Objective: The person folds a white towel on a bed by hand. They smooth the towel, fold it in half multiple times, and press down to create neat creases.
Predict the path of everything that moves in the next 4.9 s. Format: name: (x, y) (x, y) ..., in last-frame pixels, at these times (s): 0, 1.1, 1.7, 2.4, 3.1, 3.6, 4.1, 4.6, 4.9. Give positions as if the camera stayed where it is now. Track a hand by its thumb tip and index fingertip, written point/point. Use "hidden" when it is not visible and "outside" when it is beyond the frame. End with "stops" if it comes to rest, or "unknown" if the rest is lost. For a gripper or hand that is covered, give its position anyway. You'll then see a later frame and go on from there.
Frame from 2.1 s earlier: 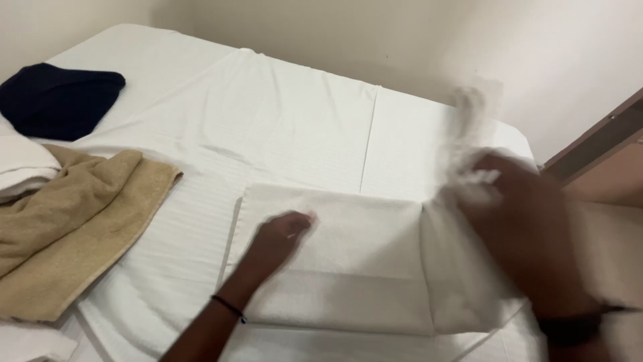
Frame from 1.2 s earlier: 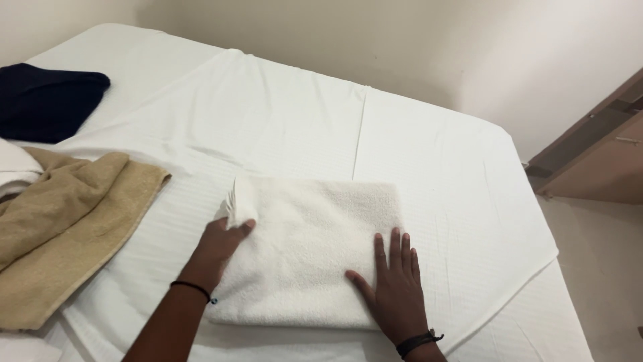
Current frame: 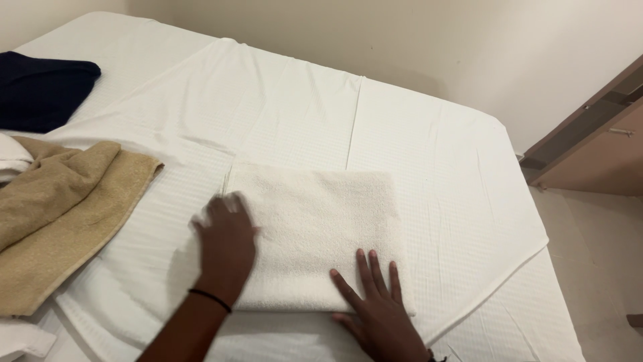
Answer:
white towel: (313, 239) (313, 239) (313, 239) (313, 239) (313, 239) (313, 239) (349, 219) (323, 281) (326, 281)
left hand: (260, 227)/(227, 195) (341, 241)/(328, 201) (315, 208)/(296, 178) (294, 207)/(273, 179) (297, 262)/(265, 213) (233, 281)/(240, 238) (244, 225)/(228, 191) (255, 228)/(219, 227) (261, 237)/(232, 240)
right hand: (333, 314)/(330, 271) (350, 246)/(379, 218) (350, 245)/(376, 218) (342, 196)/(380, 183) (363, 289)/(386, 240) (389, 303)/(371, 259) (465, 238)/(489, 208) (414, 241)/(439, 236) (385, 282)/(425, 251)

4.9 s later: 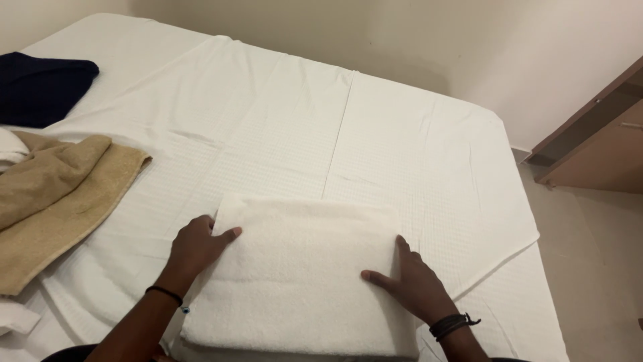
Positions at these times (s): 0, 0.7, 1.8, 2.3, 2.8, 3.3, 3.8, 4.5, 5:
left hand: (240, 230)/(213, 234) (232, 228)/(212, 248) (231, 222)/(212, 231) (243, 270)/(201, 263) (230, 291)/(199, 267) (319, 277)/(293, 228) (281, 245)/(242, 216) (392, 255)/(365, 220) (261, 228)/(235, 205)
right hand: (360, 274)/(404, 244) (379, 352)/(401, 283) (401, 347)/(407, 280) (393, 315)/(391, 266) (372, 317)/(381, 288) (301, 310)/(333, 263) (330, 290)/(366, 254) (332, 294)/(349, 259) (322, 290)/(361, 257)

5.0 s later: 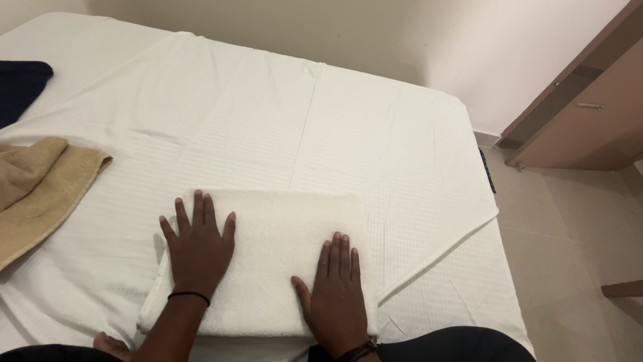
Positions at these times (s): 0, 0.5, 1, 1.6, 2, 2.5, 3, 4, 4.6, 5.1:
left hand: (231, 220)/(204, 198) (302, 263)/(290, 235) (209, 198)/(204, 215) (210, 298)/(168, 307) (222, 279)/(185, 295) (218, 286)/(188, 293) (184, 301)/(185, 305) (194, 284)/(190, 291) (228, 209)/(238, 242) (245, 272)/(253, 281)
right hand: (293, 277)/(331, 242) (299, 274)/(331, 241) (296, 276)/(332, 243) (296, 275)/(333, 242) (227, 313)/(235, 302) (195, 306)/(200, 302) (199, 304)/(205, 303) (199, 301)/(206, 302) (171, 314)/(184, 298) (261, 257)/(258, 261)

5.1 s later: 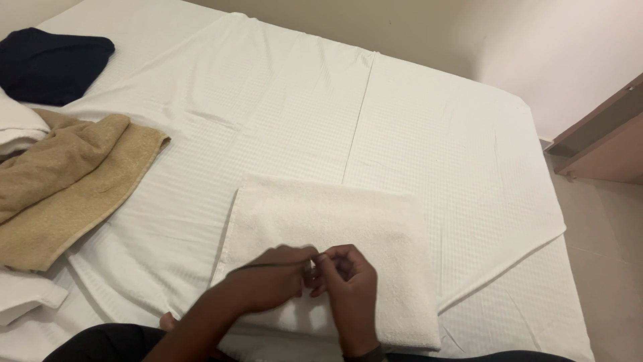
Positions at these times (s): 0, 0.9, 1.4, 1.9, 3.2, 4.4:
left hand: (304, 270)/(310, 279) (85, 345)/(88, 325) (350, 262)/(338, 223) (268, 239)/(213, 223) (249, 277)/(208, 293) (259, 252)/(225, 252)
right hand: (321, 256)/(317, 260) (327, 258)/(368, 229) (337, 264)/(359, 234) (363, 250)/(401, 225) (290, 341)/(320, 262) (279, 352)/(301, 271)

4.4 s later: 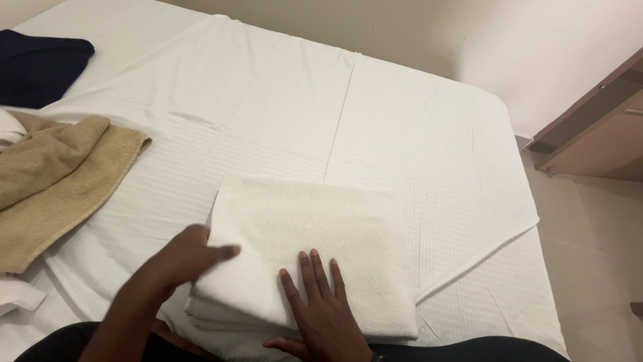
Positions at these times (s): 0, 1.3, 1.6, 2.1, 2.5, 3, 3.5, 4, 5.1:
white towel: (306, 256) (385, 227) (321, 213) (323, 215) (321, 219) (319, 223) (324, 217) (334, 214) (329, 207)
left hand: (243, 251)/(210, 252) (203, 177)/(174, 184) (151, 203)/(114, 214) (158, 237)/(126, 242) (169, 227)/(137, 239) (152, 228)/(125, 238) (151, 239)/(127, 248) (144, 234)/(128, 235) (178, 197)/(140, 199)
right hand: (263, 347)/(284, 268) (589, 225)/(597, 219) (554, 260)/(547, 264) (522, 249)/(537, 252) (512, 234)/(537, 267) (498, 240)/(526, 267) (502, 250)/(540, 272) (549, 238)/(556, 243) (521, 249)/(529, 259)

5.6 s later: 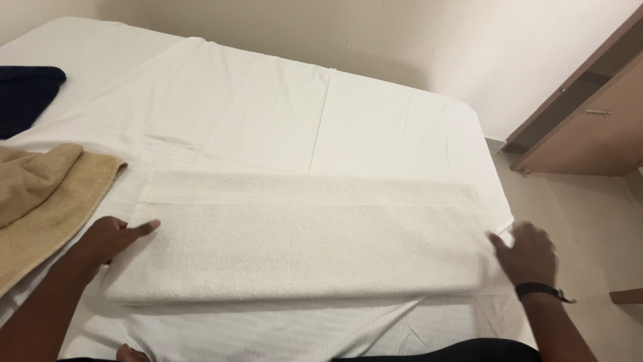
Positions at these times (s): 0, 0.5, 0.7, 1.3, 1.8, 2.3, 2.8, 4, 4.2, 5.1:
left hand: (158, 235)/(130, 245) (149, 226)/(134, 234) (150, 228)/(132, 237) (412, 250)/(395, 210) (236, 214)/(206, 188) (213, 210)/(177, 189) (293, 227)/(270, 198) (261, 193)/(238, 168) (211, 187)/(186, 164) (206, 195)/(186, 171)
right hand: (486, 238)/(512, 235) (323, 230)/(350, 199) (396, 223)/(427, 197) (426, 232)/(451, 205) (427, 231)/(451, 205) (426, 229)/(451, 204) (428, 229)/(452, 203) (430, 232)/(454, 207) (431, 231)/(455, 207) (322, 197)/(347, 168)

